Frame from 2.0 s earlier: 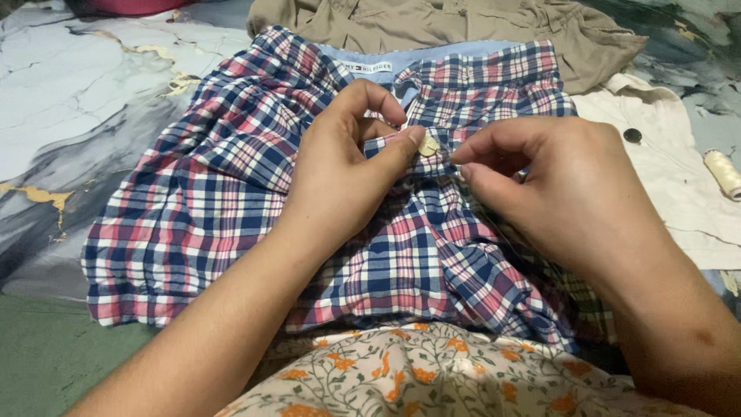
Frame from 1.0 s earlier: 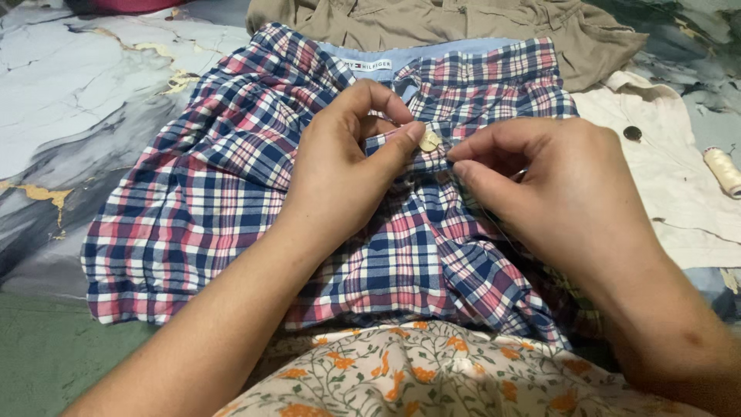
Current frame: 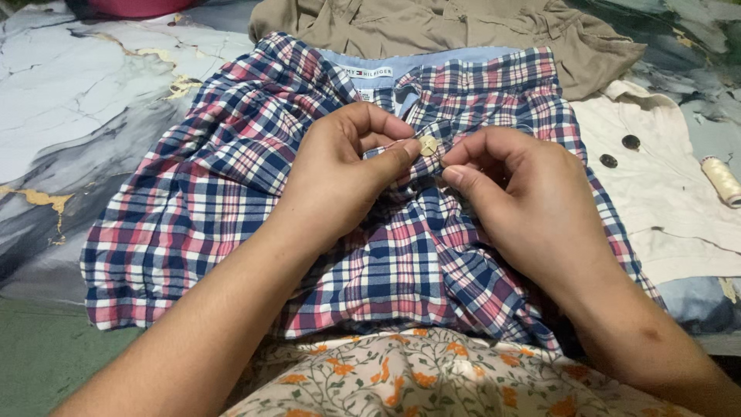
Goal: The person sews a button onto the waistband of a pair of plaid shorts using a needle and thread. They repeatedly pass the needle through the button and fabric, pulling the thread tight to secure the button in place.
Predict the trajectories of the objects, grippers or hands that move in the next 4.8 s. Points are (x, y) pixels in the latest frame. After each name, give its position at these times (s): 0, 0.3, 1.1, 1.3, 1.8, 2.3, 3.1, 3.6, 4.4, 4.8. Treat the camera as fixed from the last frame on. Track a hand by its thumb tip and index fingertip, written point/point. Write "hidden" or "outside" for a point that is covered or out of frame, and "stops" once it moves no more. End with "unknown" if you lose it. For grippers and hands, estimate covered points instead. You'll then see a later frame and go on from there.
cream button: (427, 146) (426, 145) (421, 129) (422, 126) (428, 140) (434, 163) (367, 91) (383, 96) (357, 91) (365, 93)
sewing needle with thread: (438, 160) (439, 156) (433, 142) (435, 138) (433, 133) hidden hidden hidden hidden hidden
left hand: (415, 148)/(407, 138) (415, 146)/(408, 137) (421, 144)/(416, 139) (415, 141)/(407, 153) (424, 158)/(413, 170) (428, 169)/(409, 176) (352, 92)/(347, 101) (366, 99)/(360, 104) (349, 94)/(339, 95) (355, 97)/(350, 94)
right hand: (448, 173)/(450, 162) (453, 165)/(454, 155) (445, 155)/(444, 142) (450, 160)/(454, 146) (442, 147)/(446, 130) (532, 34)/(526, 48) (564, 160)/(583, 155) (411, 140)/(427, 118) (561, 299)/(562, 294) (563, 271)/(569, 270)

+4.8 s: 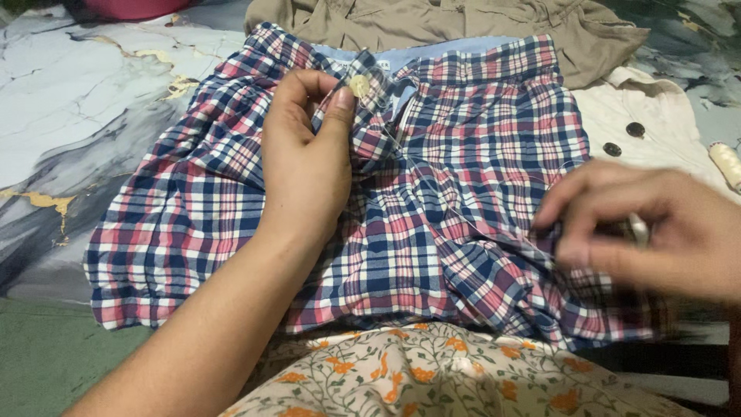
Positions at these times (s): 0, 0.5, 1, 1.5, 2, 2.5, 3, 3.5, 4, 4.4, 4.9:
cream button: (359, 86) (364, 85) (405, 105) (412, 110) (418, 116) (412, 114) (359, 79) (332, 69) (363, 84) (357, 82) (373, 87)
sewing needle with thread: hidden (567, 169) (544, 104) (445, 133) (470, 113) (513, 126) (545, 137) hidden hidden hidden hidden
left hand: (349, 90)/(344, 88) (354, 93)/(349, 91) (391, 112)/(389, 109) (399, 118)/(394, 115) (406, 125)/(401, 117) (399, 120)/(394, 116) (344, 87)/(341, 87) (323, 77)/(323, 80) (353, 90)/(353, 94) (343, 88)/(340, 90) (364, 94)/(360, 93)
right hand: (566, 263)/(572, 261) (581, 179)/(575, 170) (560, 111)/(562, 102) (460, 145)/(460, 138) (474, 128)/(475, 109) (663, 59)/(648, 83) (556, 141)/(560, 126) (495, 147)/(496, 114) (473, 159)/(459, 172) (651, 176)/(621, 193) (435, 163)/(429, 118)

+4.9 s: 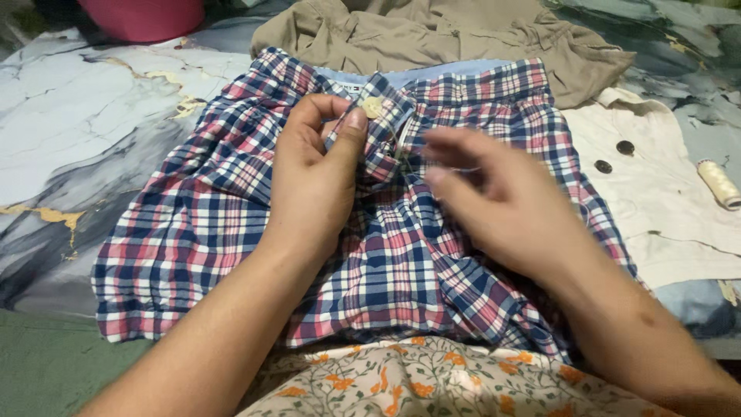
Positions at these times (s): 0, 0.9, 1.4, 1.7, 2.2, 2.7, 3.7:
cream button: (372, 107) (365, 112) (358, 103) (374, 109) (387, 124) (391, 121) (384, 120)
sewing needle with thread: hidden hidden hidden hidden (428, 112) (422, 130) hidden
left hand: (363, 113)/(359, 112) (354, 114)/(344, 112) (349, 110)/(340, 110) (365, 116)/(356, 116) (379, 129)/(366, 133) (382, 129)/(369, 130) (375, 124)/(364, 130)
right hand: (431, 178)/(425, 136) (497, 250)/(482, 258) (536, 156)/(519, 135) (432, 121)/(430, 105) (455, 110)/(435, 115) (444, 136)/(442, 134) (490, 102)/(502, 66)

